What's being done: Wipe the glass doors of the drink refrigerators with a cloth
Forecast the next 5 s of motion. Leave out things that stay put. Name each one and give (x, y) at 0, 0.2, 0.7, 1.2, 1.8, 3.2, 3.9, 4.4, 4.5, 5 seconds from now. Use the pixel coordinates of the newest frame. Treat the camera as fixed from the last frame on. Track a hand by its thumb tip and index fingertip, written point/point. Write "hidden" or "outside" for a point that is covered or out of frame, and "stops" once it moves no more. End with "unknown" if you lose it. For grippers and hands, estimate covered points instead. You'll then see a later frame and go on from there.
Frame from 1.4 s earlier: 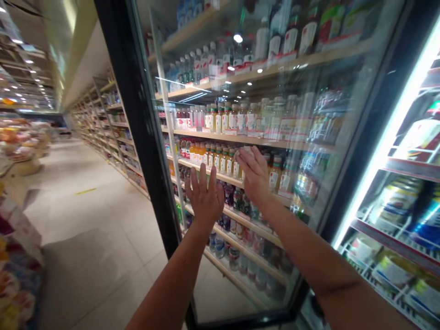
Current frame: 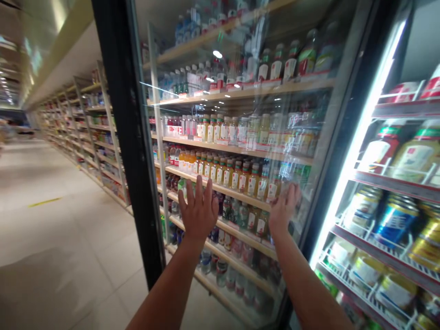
white patterned cloth: (289, 191) (231, 190) (209, 198) (214, 182) (194, 154) (211, 118) (260, 149) (267, 148) (263, 125) (262, 95)
left hand: (215, 198)/(210, 181) (216, 208)/(215, 193) (217, 204)/(222, 193) (223, 192)/(227, 175) (206, 171)/(206, 150) (213, 143)/(228, 124) (247, 157)/(262, 149) (254, 153)/(273, 145) (248, 136)/(268, 128) (251, 120)/(269, 107)
right hand: (282, 199)/(290, 185) (224, 205)/(230, 182) (274, 154)/(278, 136) (278, 161)/(277, 142) (278, 163)/(280, 144) (277, 167)/(279, 148) stops

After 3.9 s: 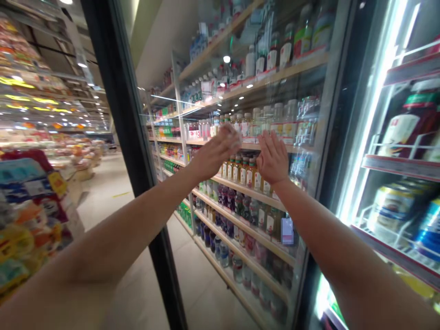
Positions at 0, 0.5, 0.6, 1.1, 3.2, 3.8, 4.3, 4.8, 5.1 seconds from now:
white patterned cloth: (230, 138) (237, 136) (229, 114) (226, 86) hidden (192, 158) (215, 144) (218, 140) (185, 90)
left hand: (218, 145)/(233, 137) (225, 141)/(242, 132) (216, 126)/(234, 116) (222, 111)/(235, 97) unknown

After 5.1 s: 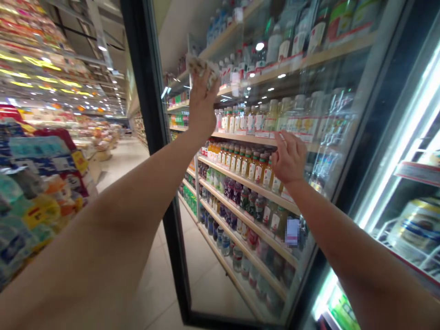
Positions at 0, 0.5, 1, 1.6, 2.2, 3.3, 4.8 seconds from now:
white patterned cloth: (203, 72) (192, 88) (194, 120) (206, 150) (225, 208) (250, 158) (266, 112)
left hand: (217, 98)/(224, 85) (209, 113)/(216, 100) (203, 145)/(215, 133) (208, 169)/(219, 158) (218, 210)/(231, 207) (232, 168)/(252, 161) (209, 140)/(213, 122)
right hand: (276, 151)/(274, 133) (277, 152)/(274, 133) (277, 152)/(274, 133) (278, 152)/(274, 133) (278, 152)/(275, 133) (279, 153)/(276, 133) (248, 145)/(245, 139)

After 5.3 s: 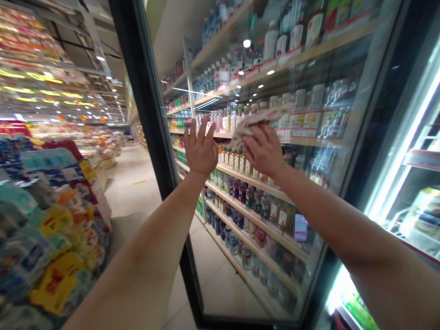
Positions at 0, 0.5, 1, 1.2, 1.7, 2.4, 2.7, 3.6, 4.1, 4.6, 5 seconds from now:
white patterned cloth: (258, 124) (255, 133) (247, 143) (281, 102) (256, 103) (270, 153) (269, 161) (277, 165) (281, 155) (247, 119) (250, 117)
right hand: (248, 148)/(242, 142) (251, 150)/(247, 143) (249, 153)/(243, 148) (259, 128)/(257, 115) (240, 130)/(236, 113) (261, 170)/(255, 160) (263, 177)/(258, 171) (266, 178)/(260, 169) (268, 172)/(266, 159) (247, 138)/(239, 127) (244, 135)/(238, 124)

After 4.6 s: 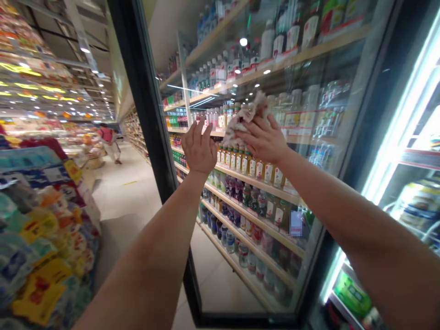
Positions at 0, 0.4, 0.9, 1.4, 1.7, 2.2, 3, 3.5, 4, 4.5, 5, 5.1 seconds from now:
white patterned cloth: (247, 117) (250, 115) (269, 98) (257, 129) (278, 148) (256, 161) (303, 144) (313, 117) (314, 72) (310, 69) (290, 179) (291, 199)
right hand: (247, 136)/(239, 125) (244, 133)/(238, 122) (257, 119)/(257, 101) (249, 150)/(244, 138) (263, 166)/(259, 154) (249, 182)/(241, 175) (293, 160)/(289, 147) (296, 136)/(299, 118) (294, 88)/(301, 69) (288, 86)/(302, 67) (279, 188)/(276, 173) (282, 205)/(277, 193)

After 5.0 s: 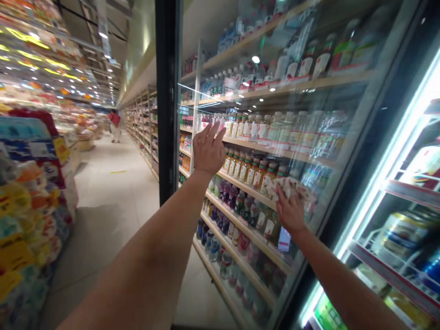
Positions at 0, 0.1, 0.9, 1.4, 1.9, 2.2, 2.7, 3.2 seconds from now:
white patterned cloth: (290, 192) (288, 211) (331, 107) (297, 196) (308, 188) (296, 182) (297, 204) (281, 195)
right hand: (278, 199)/(278, 184) (278, 217)/(275, 204) (318, 116)/(326, 98) (287, 204)/(290, 191) (296, 198)/(299, 182) (287, 192)/(288, 177) (284, 214)/(288, 199) (273, 204)/(276, 189)

